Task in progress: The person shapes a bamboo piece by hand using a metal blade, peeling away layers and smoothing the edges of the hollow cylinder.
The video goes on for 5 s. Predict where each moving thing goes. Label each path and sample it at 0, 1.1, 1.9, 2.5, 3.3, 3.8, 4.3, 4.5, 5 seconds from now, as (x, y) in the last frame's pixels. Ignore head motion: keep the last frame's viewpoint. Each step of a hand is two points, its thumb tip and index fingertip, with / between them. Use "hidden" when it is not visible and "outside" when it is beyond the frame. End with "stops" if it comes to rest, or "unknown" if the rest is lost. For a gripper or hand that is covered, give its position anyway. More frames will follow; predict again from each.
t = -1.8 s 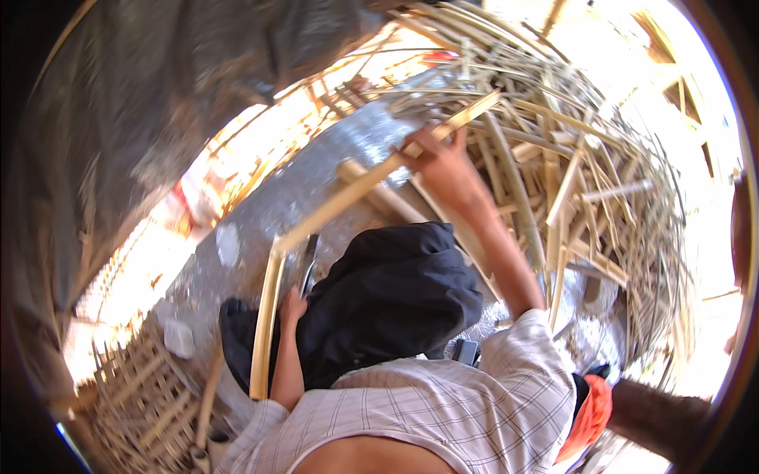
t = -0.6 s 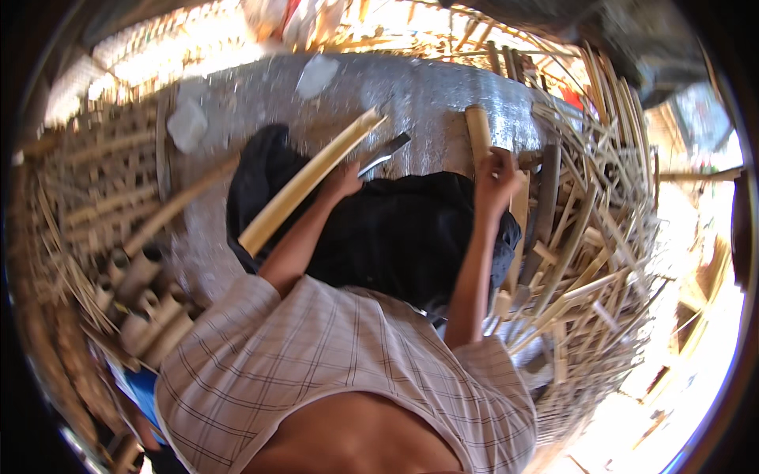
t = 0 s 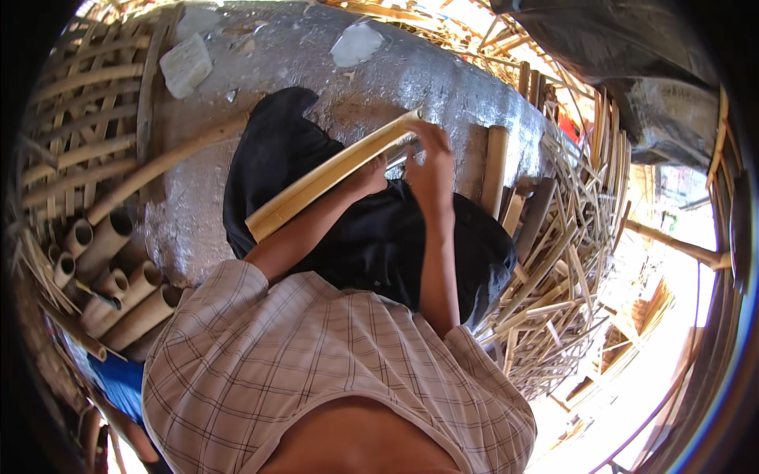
pale half-round bamboo piece: (332, 173) (332, 173) (332, 173) (332, 173) (332, 173) (340, 163) (440, 129) (506, 147) (473, 131)
steel knife: (397, 158) (391, 151) (381, 155) (392, 155) (391, 163) (403, 150) (382, 157) (395, 155) (397, 155)
left hand: (381, 166)/(379, 152) (368, 169)/(362, 153) (362, 176)/(351, 163) (371, 173)/(362, 164) (375, 171)/(390, 144) (376, 167)/(383, 147) (366, 172)/(359, 158) (372, 174)/(365, 159) (374, 174)/(366, 158)
right hand: (415, 146)/(412, 125) (427, 212)/(429, 204) (401, 222)/(401, 220) (401, 217)/(405, 214) (413, 170)/(421, 146) (367, 147)/(351, 125) (449, 107)/(443, 102) (514, 129)/(510, 125) (495, 130)/(494, 125)

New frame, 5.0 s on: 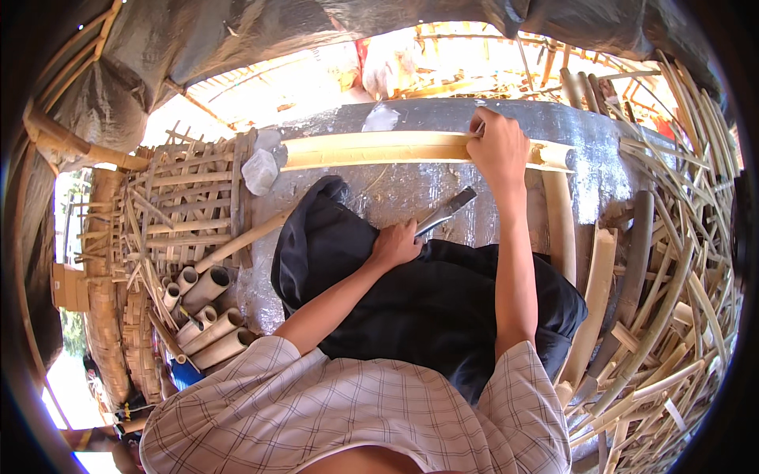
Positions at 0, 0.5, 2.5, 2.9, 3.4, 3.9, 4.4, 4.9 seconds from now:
pale half-round bamboo piece: (425, 148) (389, 133) (448, 137) (432, 137) (357, 185) (348, 200) (402, 215) (455, 252)
steel knife: (440, 214) (438, 208) (415, 187) (416, 197) (409, 204) (407, 203) (418, 198) (430, 189)
left hand: (419, 239)/(410, 226) (423, 233)/(416, 221) (410, 212)/(407, 215) (411, 215)/(408, 217) (416, 212)/(413, 217) (419, 211)/(415, 206) (413, 218)/(410, 211) (417, 217)/(411, 209)
right hand: (481, 136)/(477, 131) (428, 151)/(431, 148) (431, 168)/(427, 153) (424, 181)/(415, 162) (381, 223)/(362, 154) (362, 202)/(369, 153) (414, 150)/(429, 123) (623, 185)/(535, 117)

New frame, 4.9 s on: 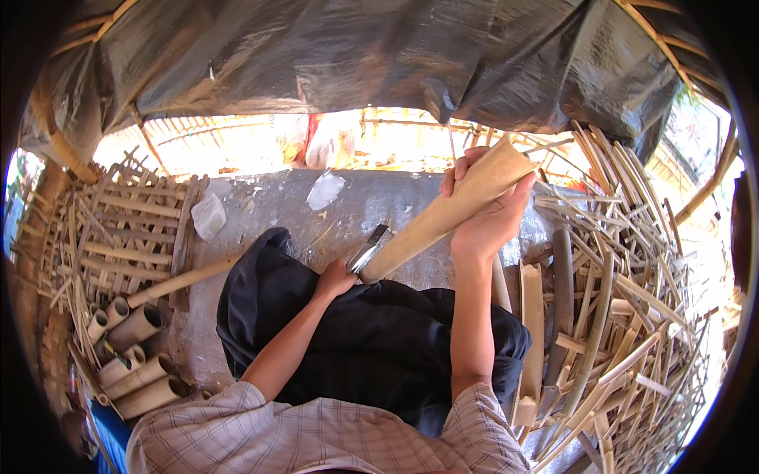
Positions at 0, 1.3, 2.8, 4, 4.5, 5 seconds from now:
pale half-round bamboo piece: (441, 216) (460, 212) (445, 203) (419, 215) (411, 211) (390, 200)
steel knife: (366, 250) (361, 251) (362, 252) (366, 195) (364, 195) (336, 188)
left hand: (354, 275)/(347, 269) (352, 276)/(344, 270) (352, 277)/(345, 271) (341, 268)/(333, 278) (324, 255)/(323, 274) (304, 243)/(320, 254)
right hand: (537, 177)/(477, 148) (525, 169)/(477, 176) (447, 160)/(465, 156) (396, 169)/(429, 178) (394, 179)/(423, 170) (398, 188)/(424, 170)

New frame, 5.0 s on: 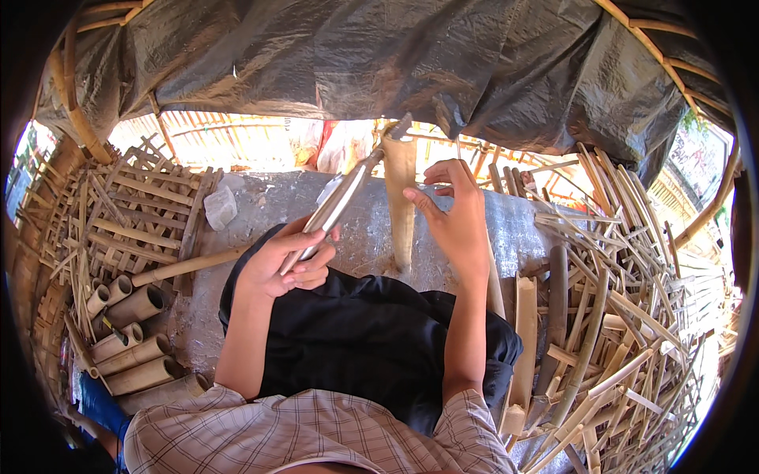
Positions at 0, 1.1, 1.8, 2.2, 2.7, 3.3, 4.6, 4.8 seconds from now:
pale half-round bamboo piece: (401, 199) (395, 186) (393, 181) (413, 187) (446, 200) (453, 209) (432, 175) (428, 180)
steel knife: (353, 184) (353, 155) (350, 148) (378, 150) (383, 221) (395, 222) (376, 235) (375, 236)
thick round bamboo tube: (493, 278) (493, 278) (505, 237) (492, 128) (413, 256) (391, 215) (391, 248) (348, 198)
left hand: (320, 230)/(333, 242) (345, 178)/(324, 184) (338, 175)/(329, 172) (355, 173)/(342, 172) (350, 237)/(352, 225) (357, 242)/(359, 229) (351, 256)/(351, 243) (348, 259)/(348, 245)
right hand: (409, 190)/(433, 176) (494, 333)/(508, 329) (528, 284)/(545, 259) (558, 177)/(568, 159) (470, 309)/(493, 276) (445, 303)/(478, 267) (446, 299)/(475, 271) (458, 251)/(489, 212)

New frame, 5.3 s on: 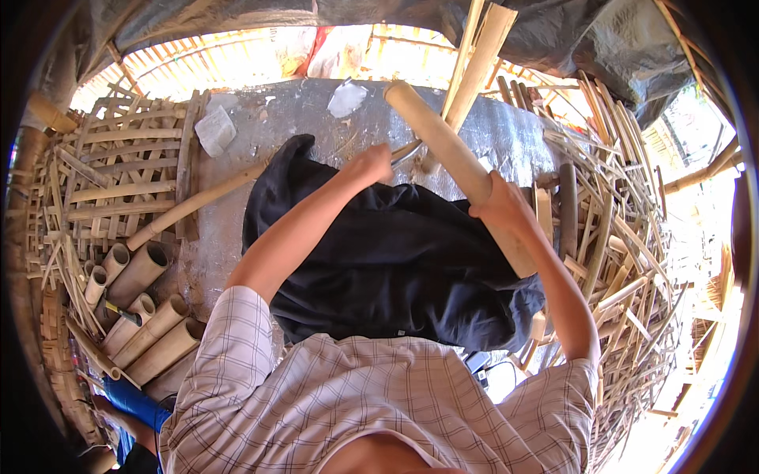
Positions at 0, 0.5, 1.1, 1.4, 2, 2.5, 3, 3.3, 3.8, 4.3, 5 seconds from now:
pale half-round bamboo piece: (466, 90) (459, 66) (425, 70) (449, 74) (423, 48) (414, 64) (457, 65) (459, 69) (448, 103) stops
steel knife: (403, 153) (405, 129) (378, 126) (381, 126) (373, 132) (376, 131) (376, 161) (374, 162) (372, 157) (387, 150) (382, 154)
thick round bamboo tube: (465, 172) (532, 93) (495, 107) (525, 66) (423, 133) (462, 62) (421, 157) (443, 106) (465, 131) (459, 132) (470, 136)
left hand: (383, 174)/(378, 159) (382, 150)/(379, 138) (358, 151)/(353, 138) (362, 153)/(358, 139) (363, 158)/(357, 148) (359, 159)/(352, 149) (362, 181)/(357, 172) (357, 184)/(351, 173) (355, 184)/(349, 175) (385, 149)/(378, 129) (424, 132)/(414, 98)
right hand: (475, 208)/(492, 178) (518, 154)/(547, 120) (489, 157)/(514, 128) (496, 106)/(522, 71) (441, 173)/(457, 149) (439, 125)/(464, 93) (429, 190)/(444, 168) (446, 151)/(465, 130) (459, 167)/(479, 159) (450, 166)/(473, 153) (449, 157)/(455, 156)

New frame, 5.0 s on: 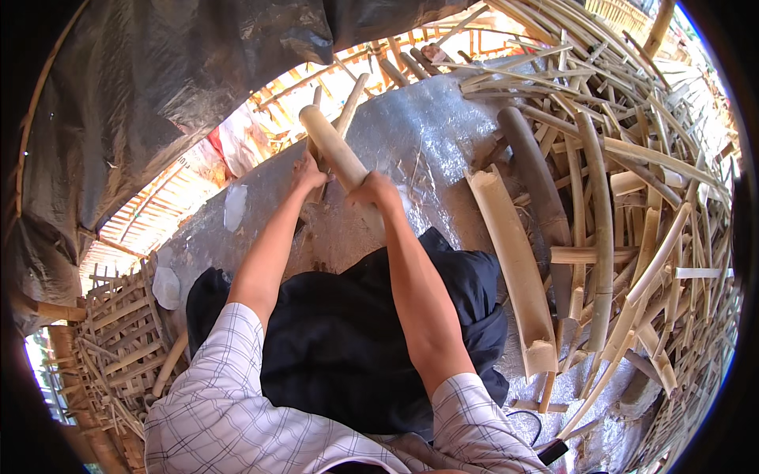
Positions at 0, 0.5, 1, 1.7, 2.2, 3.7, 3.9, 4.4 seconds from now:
pale half-round bamboo piece: (332, 136) (288, 159) (253, 199) (275, 188) (331, 175) (698, 263) stops
thick round bamboo tube: (347, 168) (363, 152) (356, 174) (322, 194) stops
wide half-round bamboo piece: (515, 268) (515, 268) (515, 268) (515, 268) (515, 268) (515, 268) (495, 247) (234, 140)
left hand: (325, 181)/(297, 154) (290, 187)/(284, 189) (253, 255)/(278, 238) (274, 273)/(291, 262) (264, 275)/(297, 269) (323, 288)/(327, 285) (320, 287)/(325, 283) (316, 268)/(316, 259)
right hand: (342, 206)/(358, 192) (353, 178)/(374, 171) (363, 204)/(384, 188) (277, 224)/(282, 223) (331, 198)/(336, 187) (539, 263)/(547, 239) (521, 243)/(541, 218) (351, 123)/(390, 66)

